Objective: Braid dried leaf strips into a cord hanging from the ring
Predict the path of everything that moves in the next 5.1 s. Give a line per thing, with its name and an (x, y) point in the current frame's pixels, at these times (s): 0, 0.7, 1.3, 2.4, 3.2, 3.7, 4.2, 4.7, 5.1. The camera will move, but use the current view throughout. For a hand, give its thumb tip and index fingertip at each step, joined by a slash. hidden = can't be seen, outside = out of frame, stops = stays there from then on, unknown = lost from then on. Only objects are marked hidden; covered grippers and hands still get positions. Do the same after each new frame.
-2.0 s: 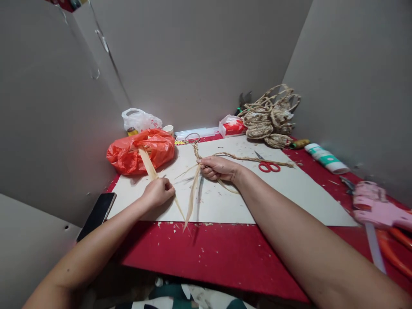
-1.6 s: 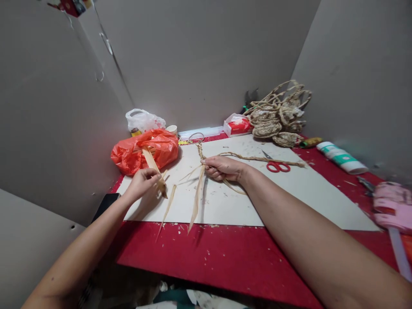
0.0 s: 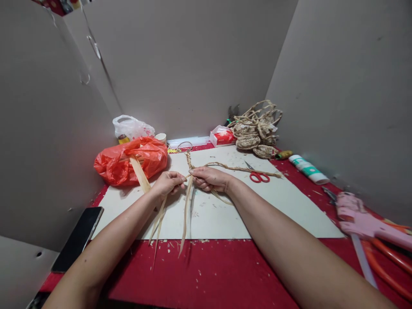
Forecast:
left hand: (189, 178)/(185, 181) (187, 183)/(188, 185) (191, 202)/(191, 189) (192, 183)/(186, 186) (190, 183)/(186, 187) (193, 183)/(187, 186) stops
right hand: (188, 173)/(195, 178) (182, 177)/(192, 180) (185, 184)/(194, 182) (193, 184)/(195, 189) (191, 192)/(190, 199) (178, 205)/(189, 214) (190, 180)/(196, 184) (193, 186)/(195, 192) (195, 172)/(197, 178)

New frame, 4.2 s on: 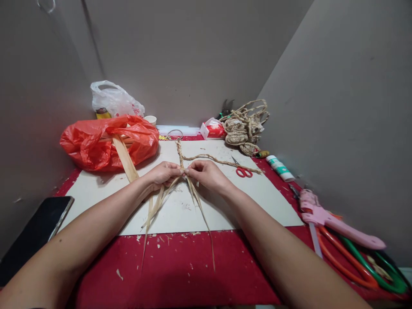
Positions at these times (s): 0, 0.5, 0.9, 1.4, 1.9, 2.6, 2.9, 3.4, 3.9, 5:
left hand: (188, 172)/(180, 175) (187, 172)/(180, 176) (189, 171)/(181, 175) (187, 175)/(186, 182) (179, 176)/(175, 178) (183, 166)/(183, 171) (182, 170)/(178, 176) (184, 175)/(182, 180) (186, 175)/(178, 178) (189, 174)/(186, 181)
right hand: (184, 171)/(189, 175) (186, 177)/(187, 183) (190, 162)/(191, 169) (181, 170)/(189, 182) (182, 173)/(188, 177) (185, 174)/(187, 176) (184, 176)/(186, 181) (186, 178)/(186, 184) (185, 180)/(187, 191) (181, 168)/(189, 182)

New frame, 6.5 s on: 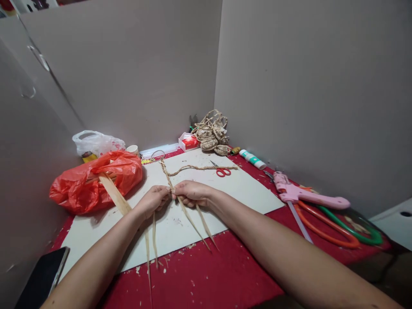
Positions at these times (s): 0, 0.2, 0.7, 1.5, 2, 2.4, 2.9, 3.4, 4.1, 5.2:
left hand: (172, 189)/(171, 198) (173, 190)/(169, 198) (173, 192)/(170, 198) (174, 193)/(172, 199) (176, 192)/(173, 198) (175, 194)/(173, 201) (168, 208)/(171, 204) (169, 186)/(169, 192) (175, 193)/(170, 200) (175, 192)/(170, 197)
right hand: (173, 195)/(175, 198) (173, 195)/(176, 202) (174, 194)/(177, 199) (167, 220)/(177, 229) (169, 188)/(175, 197) (171, 192)/(179, 196) (171, 195)/(178, 197) (174, 194)/(175, 197) (176, 196)/(178, 202) (174, 181)/(177, 191)

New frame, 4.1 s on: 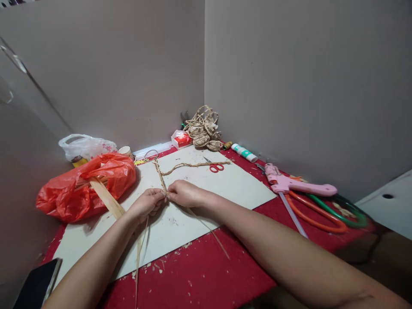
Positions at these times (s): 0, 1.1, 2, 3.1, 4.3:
left hand: (168, 193)/(164, 201) (168, 193)/(164, 198) (165, 203)/(166, 204) (167, 189)/(169, 198) (170, 196)/(162, 202)
right hand: (170, 196)/(173, 202) (167, 181)/(170, 192) (167, 198)/(174, 200) (168, 196)/(170, 198) (171, 207)/(174, 214)

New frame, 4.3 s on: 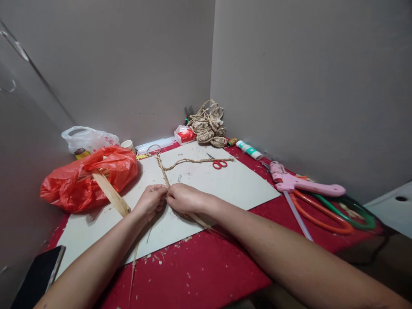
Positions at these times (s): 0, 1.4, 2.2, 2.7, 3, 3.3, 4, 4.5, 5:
left hand: (171, 190)/(164, 196) (170, 197)/(171, 201) (170, 186)/(170, 196) (171, 192)/(169, 199) (172, 192)/(170, 198) (172, 192)/(164, 197) (171, 191)/(169, 198) (168, 197)/(165, 202) (177, 205)/(178, 216)
right hand: (172, 201)/(175, 208) (166, 191)/(174, 194) (169, 191)/(172, 195) (174, 195)/(176, 201) (175, 192)/(177, 197) (173, 199)/(174, 200) (165, 183)/(172, 194) (165, 192)/(177, 198) (166, 195)/(175, 197)

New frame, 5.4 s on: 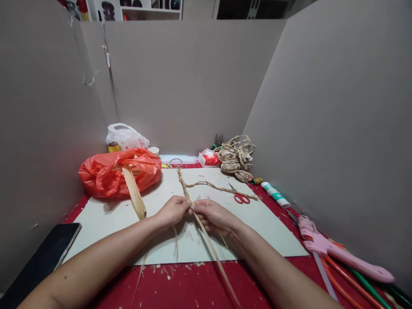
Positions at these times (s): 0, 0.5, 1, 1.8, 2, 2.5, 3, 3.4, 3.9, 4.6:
left hand: (192, 203)/(191, 214) (194, 207)/(192, 214) (191, 211)/(190, 216) (192, 214)/(190, 218) (190, 215)/(190, 218) (192, 213)/(188, 217) (195, 211)/(187, 215) (196, 210)/(190, 216) (199, 208)/(194, 214) (201, 206)/(194, 213)
right hand: (189, 207)/(192, 214) (194, 211)/(195, 220) (174, 225)/(178, 232) (176, 255)/(183, 262) (174, 237)/(180, 238) (227, 219)/(229, 222) (202, 203)/(203, 206) (199, 215)/(199, 211) (202, 211)/(202, 216) (198, 207)/(189, 200)

